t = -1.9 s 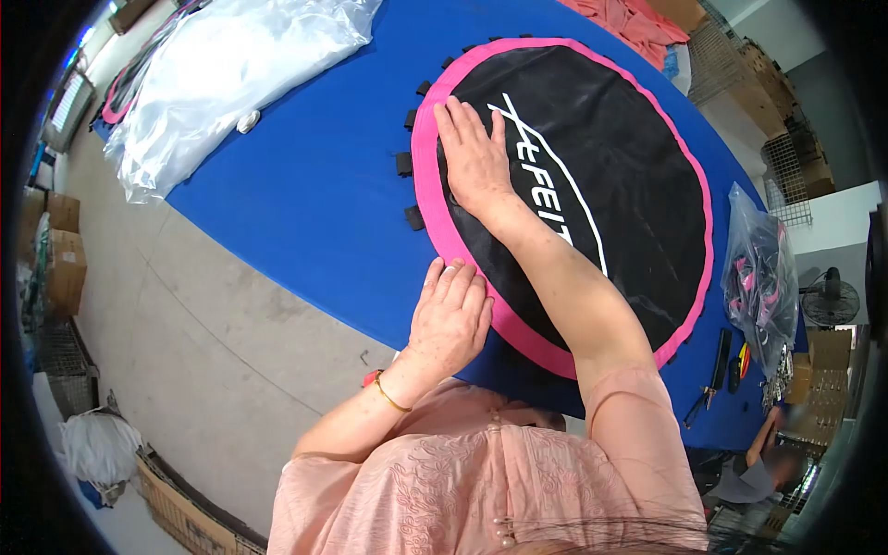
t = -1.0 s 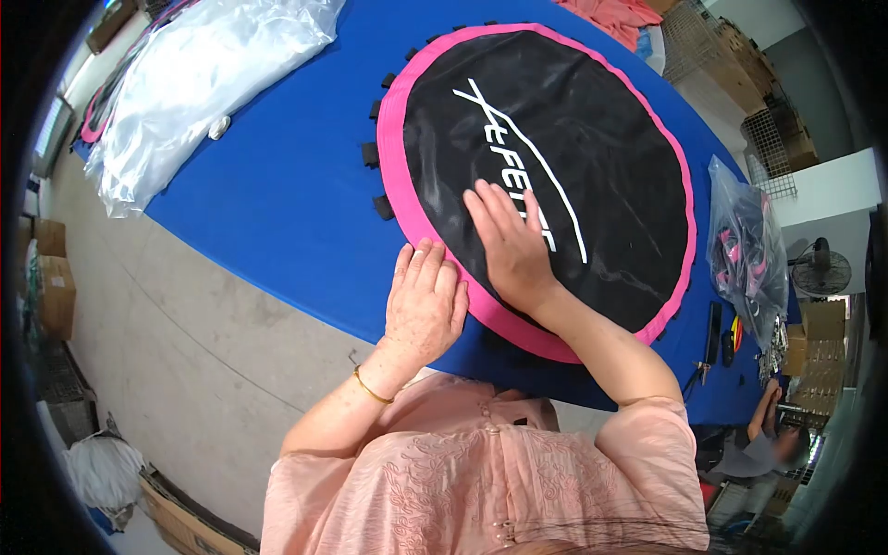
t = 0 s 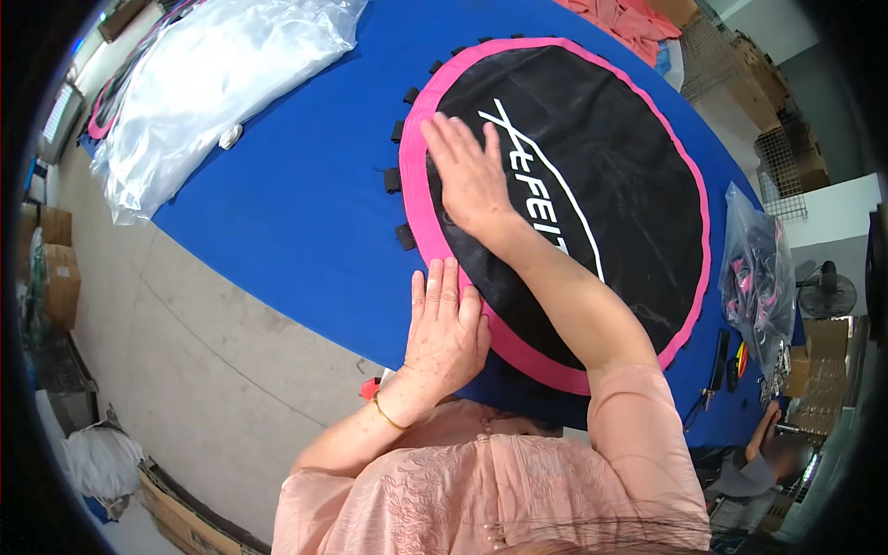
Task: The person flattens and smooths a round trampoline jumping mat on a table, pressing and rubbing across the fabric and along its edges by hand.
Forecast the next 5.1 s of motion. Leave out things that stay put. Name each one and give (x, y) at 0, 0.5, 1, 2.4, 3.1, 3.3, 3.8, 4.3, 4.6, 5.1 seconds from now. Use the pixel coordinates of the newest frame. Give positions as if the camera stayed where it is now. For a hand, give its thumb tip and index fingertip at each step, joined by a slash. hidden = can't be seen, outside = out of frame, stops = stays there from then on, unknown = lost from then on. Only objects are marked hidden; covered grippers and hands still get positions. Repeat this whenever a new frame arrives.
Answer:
left hand: (480, 320)/(470, 287) (481, 320)/(470, 286) (480, 320)/(469, 286) (479, 322)/(466, 287) (477, 315)/(465, 283) (483, 321)/(469, 288) (494, 348)/(490, 332) stops
right hand: (448, 165)/(425, 123) (448, 204)/(420, 162) (472, 235)/(451, 191) (571, 125)/(577, 96) (582, 180)/(590, 148) (633, 208)/(644, 182) (679, 236)/(694, 221) (568, 146)/(578, 120) (644, 177)/(654, 159) (604, 143)/(616, 124)

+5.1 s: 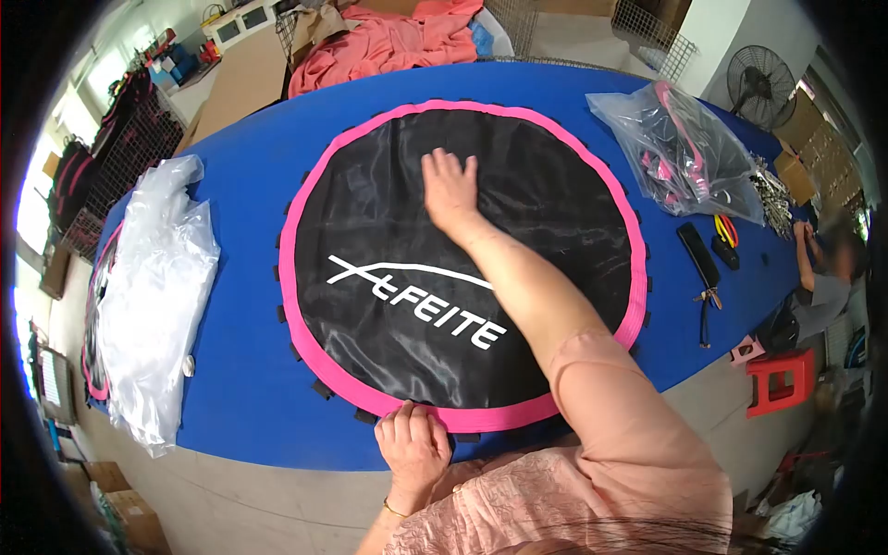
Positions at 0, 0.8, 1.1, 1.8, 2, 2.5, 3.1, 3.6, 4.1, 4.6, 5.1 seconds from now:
left hand: (433, 418)/(423, 406) (434, 419)/(423, 406) (433, 419)/(423, 407) (433, 418)/(422, 408) (433, 420)/(423, 407) (431, 420)/(425, 407) (434, 418)/(425, 409) (431, 416)/(427, 409) (436, 416)/(427, 406) (429, 413)/(404, 395) (418, 410)/(368, 383)
right hand: (432, 180)/(430, 156) (520, 168)/(521, 145) (434, 184)/(432, 160) (566, 199)/(557, 166) (547, 187)/(543, 153) (441, 179)/(433, 154) (574, 193)/(577, 167) (566, 201)/(564, 172) (613, 225)/(608, 191) (406, 329)/(369, 307) (321, 283)/(288, 262)

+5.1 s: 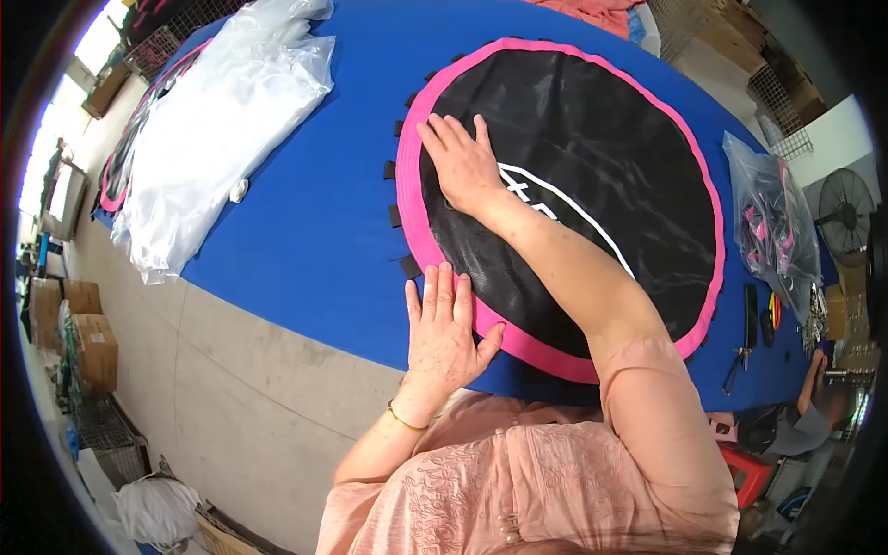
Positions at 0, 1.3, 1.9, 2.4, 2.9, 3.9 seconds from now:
right hand: (445, 158)/(424, 122) (445, 180)/(428, 141) (518, 279)/(497, 238) (488, 240)/(466, 199) (490, 232)/(470, 193) (512, 265)/(489, 227)

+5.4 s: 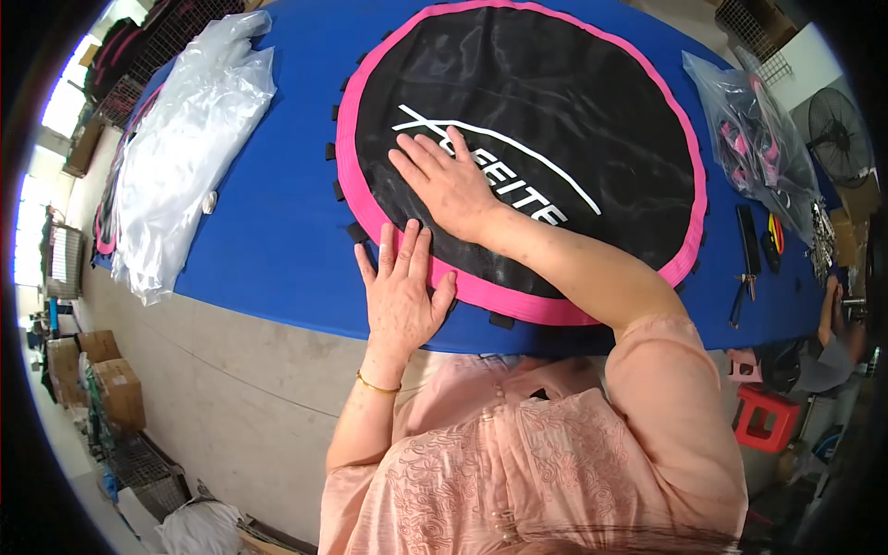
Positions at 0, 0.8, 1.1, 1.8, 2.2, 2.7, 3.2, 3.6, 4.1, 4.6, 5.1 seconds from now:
small black plastic hook clip: hidden hidden hidden hidden hidden (479, 256) (486, 246) (492, 238) stops
right hand: (421, 190)/(396, 151) (434, 226)/(407, 190) (528, 244)/(497, 217) (373, 145)/(347, 115) (384, 166)/(357, 134) (434, 210)/(428, 184) (445, 220)/(441, 197) (444, 200)/(448, 186) (724, 504)/(684, 485) (766, 528)/(722, 497) (614, 444)/(553, 346)

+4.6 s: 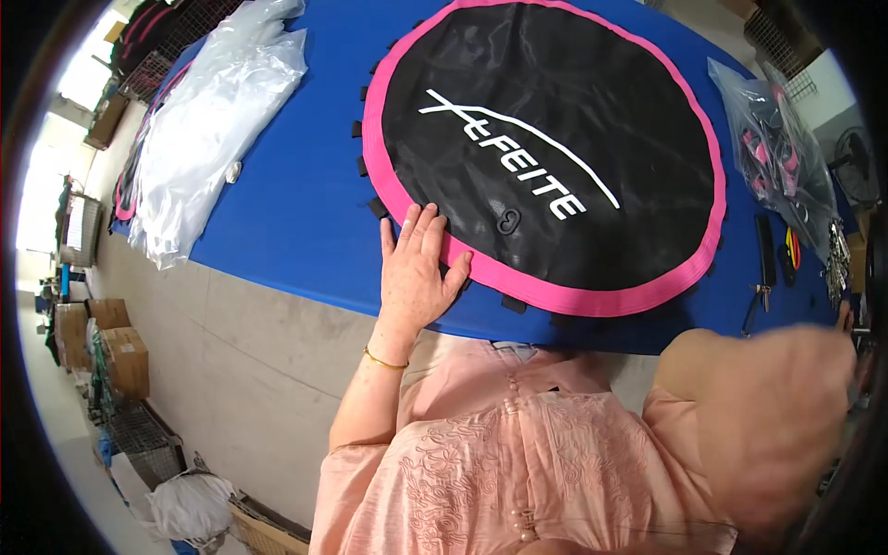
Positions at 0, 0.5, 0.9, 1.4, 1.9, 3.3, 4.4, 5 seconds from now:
left hand: (467, 254)/(440, 217) (470, 258)/(447, 221) (471, 259)/(450, 223) (468, 262)/(455, 218) (470, 267)/(462, 226) (444, 269)/(433, 234) (498, 238)/(479, 198) (441, 186)/(422, 152)
right hand: (777, 525)/(731, 489) (623, 387)/(561, 293) (561, 233)/(533, 224) (451, 251)/(422, 234) (447, 270)/(412, 256) (562, 237)/(553, 222) (663, 255)/(670, 234) (660, 254)/(669, 233)

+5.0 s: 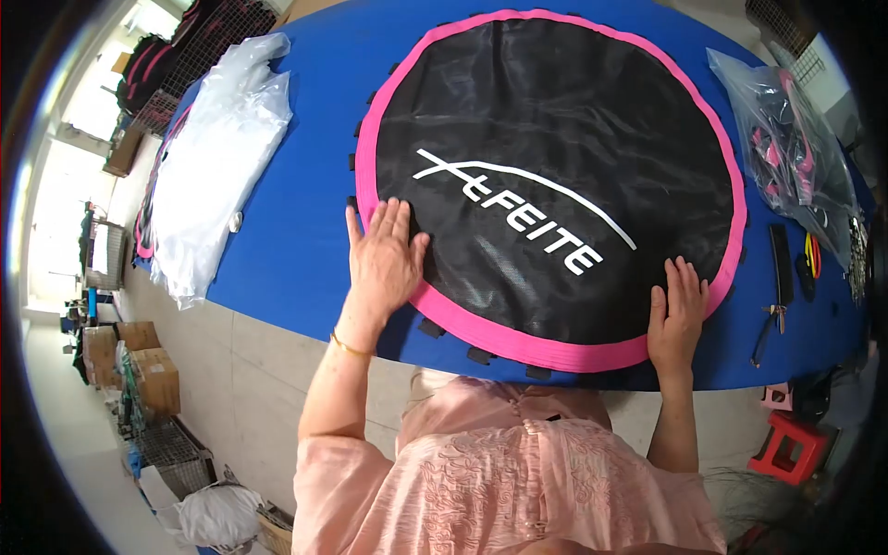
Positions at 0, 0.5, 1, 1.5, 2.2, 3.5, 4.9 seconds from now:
left hand: (421, 235)/(401, 201) (456, 275)/(452, 234) (469, 255)/(469, 215) (472, 251)/(466, 213) (470, 244)/(468, 206) (482, 150)/(477, 121) (619, 184)/(617, 151)

